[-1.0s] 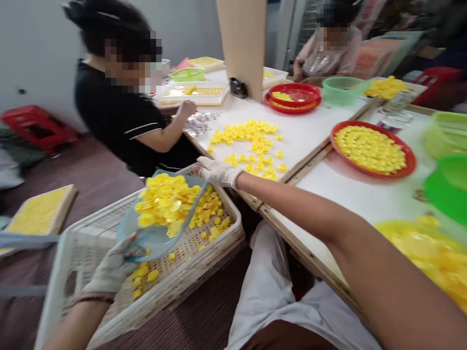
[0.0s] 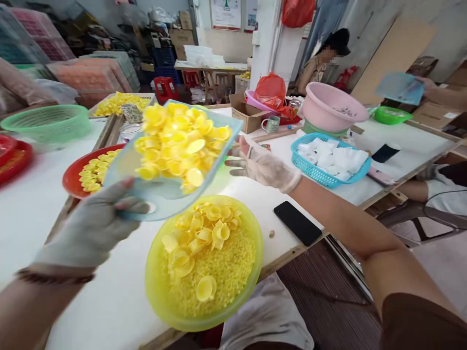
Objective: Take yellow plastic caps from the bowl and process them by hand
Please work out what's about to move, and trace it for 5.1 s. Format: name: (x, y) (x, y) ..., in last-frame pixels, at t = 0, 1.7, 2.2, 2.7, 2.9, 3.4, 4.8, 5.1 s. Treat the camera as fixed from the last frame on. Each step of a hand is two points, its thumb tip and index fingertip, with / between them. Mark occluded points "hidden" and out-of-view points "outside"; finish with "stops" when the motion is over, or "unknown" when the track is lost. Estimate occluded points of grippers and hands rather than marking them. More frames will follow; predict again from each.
blue plastic scoop of yellow caps: (174, 157) (237, 187) (237, 187) hidden hidden hidden hidden hidden
left hand: (130, 186)/(124, 190) (155, 251)/(165, 237) (141, 281)/(148, 281) (64, 328)/(75, 295) outside outside outside unknown

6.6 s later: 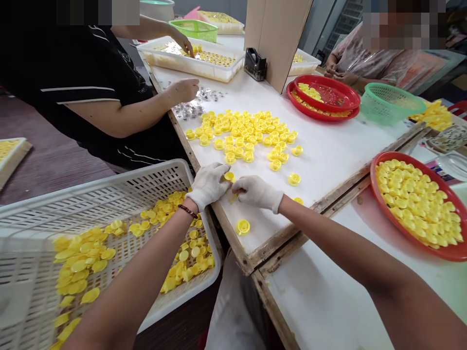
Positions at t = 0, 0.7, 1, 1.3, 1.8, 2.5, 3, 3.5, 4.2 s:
left hand: (228, 180)/(230, 169) (227, 181)/(229, 163) (227, 174)/(225, 158) (225, 172)/(222, 156) (232, 180)/(231, 170) (230, 181)/(230, 174) (227, 175)/(227, 166) (229, 176)/(228, 168) (229, 180)/(229, 173)
right hand: (241, 193)/(232, 195) (234, 172)/(225, 178) (245, 200)/(237, 183) (229, 203)/(216, 197) (246, 204)/(244, 208) (233, 173)/(225, 177) (242, 214)/(239, 188) (250, 213)/(245, 214) (236, 175)/(230, 175)

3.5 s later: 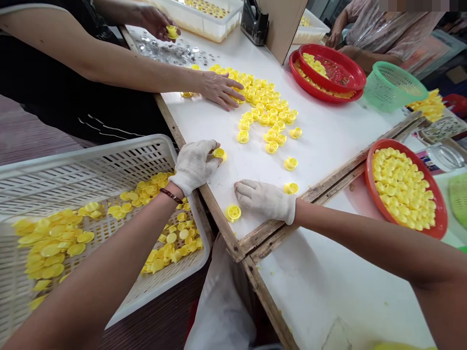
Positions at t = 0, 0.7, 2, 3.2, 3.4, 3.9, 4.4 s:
yellow plastic cap: (219, 154) (221, 158) (224, 159) stops
left hand: (221, 158)/(219, 148) (221, 162)/(220, 154) (224, 164)/(223, 152) (222, 164)/(221, 157) stops
right hand: (243, 199)/(237, 199) (229, 156)/(222, 157) (248, 187)/(243, 189) (229, 154)/(223, 157) (247, 175)/(240, 170) (242, 183)/(239, 187) (234, 155)/(228, 160)

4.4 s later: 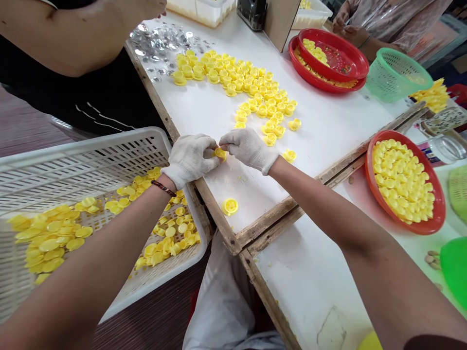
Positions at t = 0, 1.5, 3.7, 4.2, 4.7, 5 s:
right hand: (229, 147)/(223, 152) (228, 157)/(219, 159) outside outside outside outside

